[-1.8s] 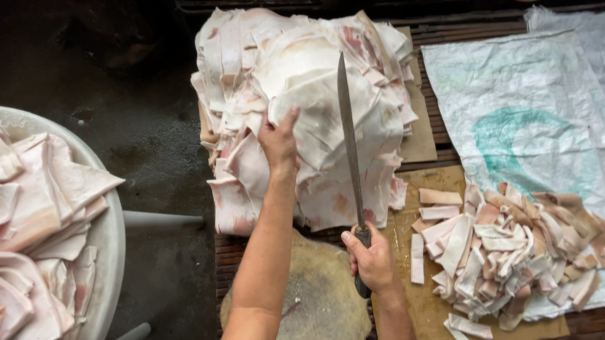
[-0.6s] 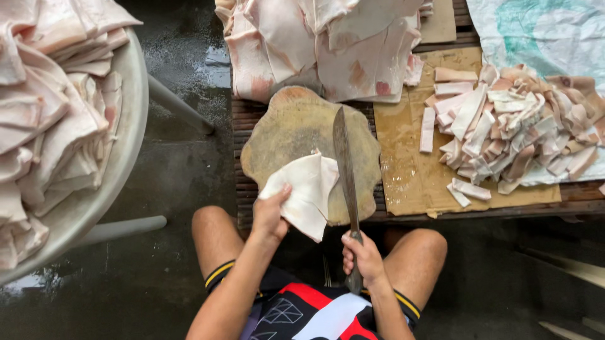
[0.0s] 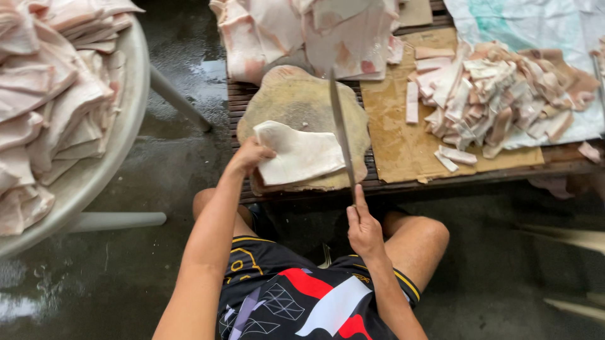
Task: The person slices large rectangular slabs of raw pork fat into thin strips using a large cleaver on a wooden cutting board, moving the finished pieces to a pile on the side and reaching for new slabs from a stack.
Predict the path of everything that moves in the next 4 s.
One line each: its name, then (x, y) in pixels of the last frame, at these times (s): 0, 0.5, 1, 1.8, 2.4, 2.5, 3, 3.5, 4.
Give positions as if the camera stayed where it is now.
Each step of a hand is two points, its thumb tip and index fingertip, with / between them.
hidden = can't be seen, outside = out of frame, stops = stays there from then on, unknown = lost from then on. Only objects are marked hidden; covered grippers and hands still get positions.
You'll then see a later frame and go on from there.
long cleaver knife: (346, 156) (356, 143) (348, 166) (367, 113) (338, 158) (347, 148) (327, 142) (321, 149) (343, 148)
left hand: (274, 154)/(275, 142) (273, 139)/(271, 125) (265, 135)/(262, 122) (276, 144)/(275, 130) (277, 140)/(273, 125) (279, 146)/(277, 132) (281, 145)/(277, 129) (279, 145)/(275, 130) (287, 146)/(287, 134)
right hand: (350, 209)/(359, 186) (360, 206)/(369, 179) (353, 207)/(356, 185) (364, 211)/(376, 186) (344, 201)/(349, 180) (348, 196)/(354, 174) (336, 197)/(339, 174) (327, 200)/(329, 179) (345, 195)/(352, 174)

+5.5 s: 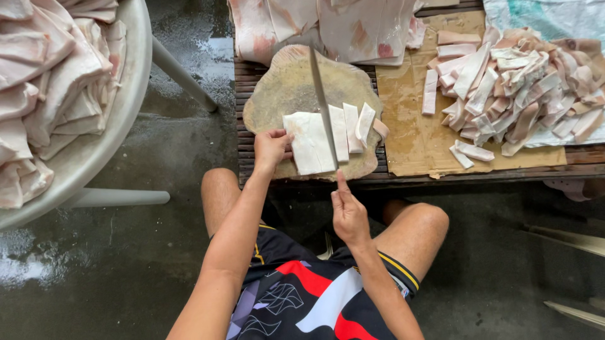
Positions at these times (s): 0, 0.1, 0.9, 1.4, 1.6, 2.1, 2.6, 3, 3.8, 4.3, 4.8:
long cleaver knife: (328, 130) (317, 141) (325, 154) (318, 138) (316, 146) (320, 148) (322, 151) (326, 165) (410, 140) (376, 149) (375, 151)
bunch of pork fat strips: hidden hidden hidden hidden hidden hidden (350, 130) (350, 130) (349, 120) (338, 120) (321, 125)
left hand: (292, 134)/(291, 133) (292, 135)/(291, 134) (291, 133)/(290, 132) (296, 140)/(296, 140) (293, 139)/(294, 140) (295, 140)/(296, 141) (322, 136)/(314, 142) (309, 136)/(315, 140) (377, 136)/(338, 100) (341, 125)/(335, 113) (325, 141)/(315, 134)
right hand: (334, 194)/(340, 171) (325, 196)/(329, 174) (329, 193)/(334, 169) (327, 198)/(330, 177) (325, 193)/(327, 171) (330, 197)/(332, 175) (328, 193)/(333, 170) (334, 220)/(338, 197) (382, 195)/(394, 178) (363, 194)/(374, 175) (362, 194)/(373, 176)

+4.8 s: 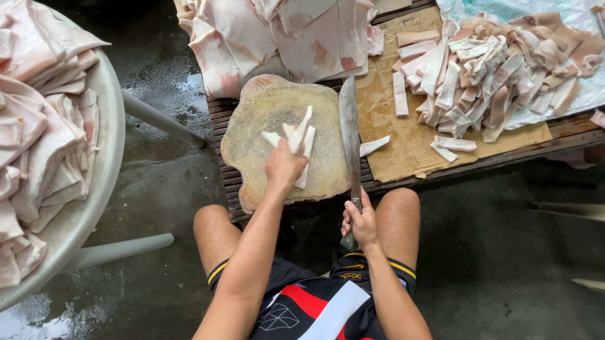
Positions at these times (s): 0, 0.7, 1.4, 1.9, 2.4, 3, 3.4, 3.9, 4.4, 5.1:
long cleaver knife: (353, 159) (342, 156) (348, 148) (350, 154) (469, 92) (450, 92) (414, 104) (459, 87) (446, 102) (400, 91)
bunch of pork fat strips: (295, 144) (286, 131) (302, 125) (303, 118) (476, 23) hidden hidden hidden hidden hidden
tapered white pork fat strip: (374, 145) (374, 145) (374, 145) (374, 145) (378, 143) (381, 140) (360, 77) (391, 47) hidden hidden
pale pork fat strip: hidden hidden hidden hidden (352, 77) (352, 77) (350, 76) (376, 65) hidden hidden
left hand: (301, 159)/(291, 153) (298, 134)/(281, 130) (307, 134)/(302, 120) (302, 134)/(295, 112) (482, 44)/(472, 12) (363, 155)/(361, 150) (359, 84)/(362, 75) (393, 72)/(383, 63) (464, 54)/(443, 47) outside
right hand: (347, 205)/(356, 184) (342, 206)/(349, 184) (346, 202)/(355, 181) (349, 204)/(356, 187) (439, 129)/(454, 122) (421, 142)/(437, 128) (397, 147)/(410, 132) (426, 140)/(446, 126) (424, 145)/(442, 136) (380, 152)/(398, 128)

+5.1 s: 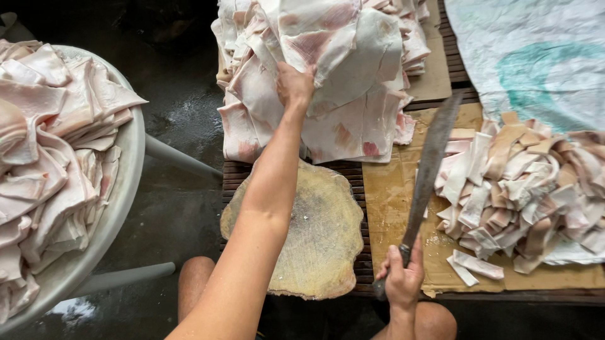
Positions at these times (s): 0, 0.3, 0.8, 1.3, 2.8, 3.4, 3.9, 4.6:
long cleaver knife: (423, 189) (401, 221) (337, 271) (297, 258) (295, 252) (294, 241) (297, 256) (281, 259)
pink-streaked pork fat slab: (312, 40) (311, 55) (255, 263) (264, 245) (266, 228) (265, 264) (261, 228) (264, 233)
left hand: (314, 64)/(287, 67) (312, 68)/(317, 72) (198, 266)/(220, 247) (240, 244)/(238, 231) (244, 227)/(243, 215) (252, 268)/(250, 252) (240, 227)/(238, 212) (245, 230)/(234, 211)
right hand: (391, 249)/(415, 225) (375, 283)/(396, 256) (328, 327)/(342, 296) (305, 322)/(312, 295) (301, 308)/(306, 283) (295, 297)/(305, 269) (302, 335)/(306, 317) (290, 317)/(293, 292)

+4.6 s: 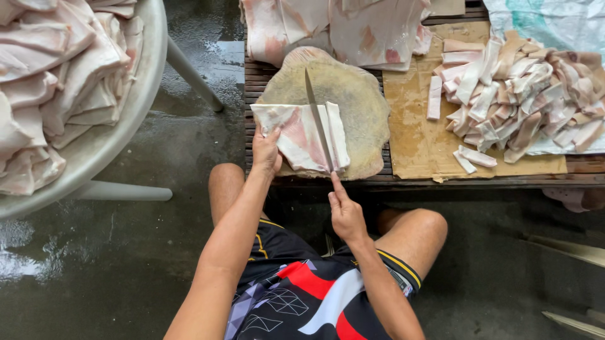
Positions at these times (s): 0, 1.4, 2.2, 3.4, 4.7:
long cleaver knife: (324, 144) (329, 163) (349, 142) (343, 152) (321, 135)
pink-streaked pork fat slab: (295, 135) (272, 129) (313, 146) (313, 143) (310, 138)
left hand: (280, 128)/(268, 111) (260, 127)/(246, 115) (294, 149)/(292, 141) (294, 145)/(289, 141) (287, 142)/(289, 141)
right hand: (331, 195)/(335, 173) (336, 220)/(341, 197) (351, 195)/(357, 172) (346, 189)/(350, 169) (332, 200)/(336, 179)

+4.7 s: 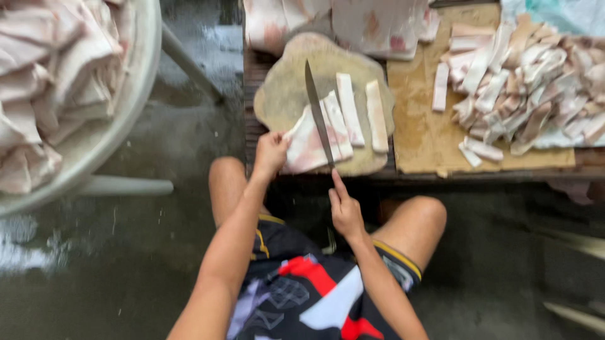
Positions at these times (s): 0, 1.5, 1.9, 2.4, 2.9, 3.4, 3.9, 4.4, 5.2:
long cleaver knife: (323, 137) (353, 139) (381, 124) (341, 153) (343, 136) (335, 149) (328, 136) (324, 143) (327, 135)
pink-streaked pork fat slab: (312, 139) (315, 136) (314, 139) (303, 144) (324, 144) (321, 146) (315, 142) stops
left hand: (289, 143)/(291, 141) (306, 139)/(303, 137) (306, 143)/(302, 136) (302, 140)/(303, 126) (314, 153)/(304, 147) (309, 152)/(306, 147) (302, 144)/(299, 145) stops
right hand: (333, 202)/(337, 181) (355, 191)/(362, 169) (366, 223)/(387, 202) (350, 204)/(355, 182) (348, 202)/(354, 180) (344, 206)/(349, 184) (338, 202)/(342, 177) (330, 198)/(334, 174) (339, 204)/(343, 178)

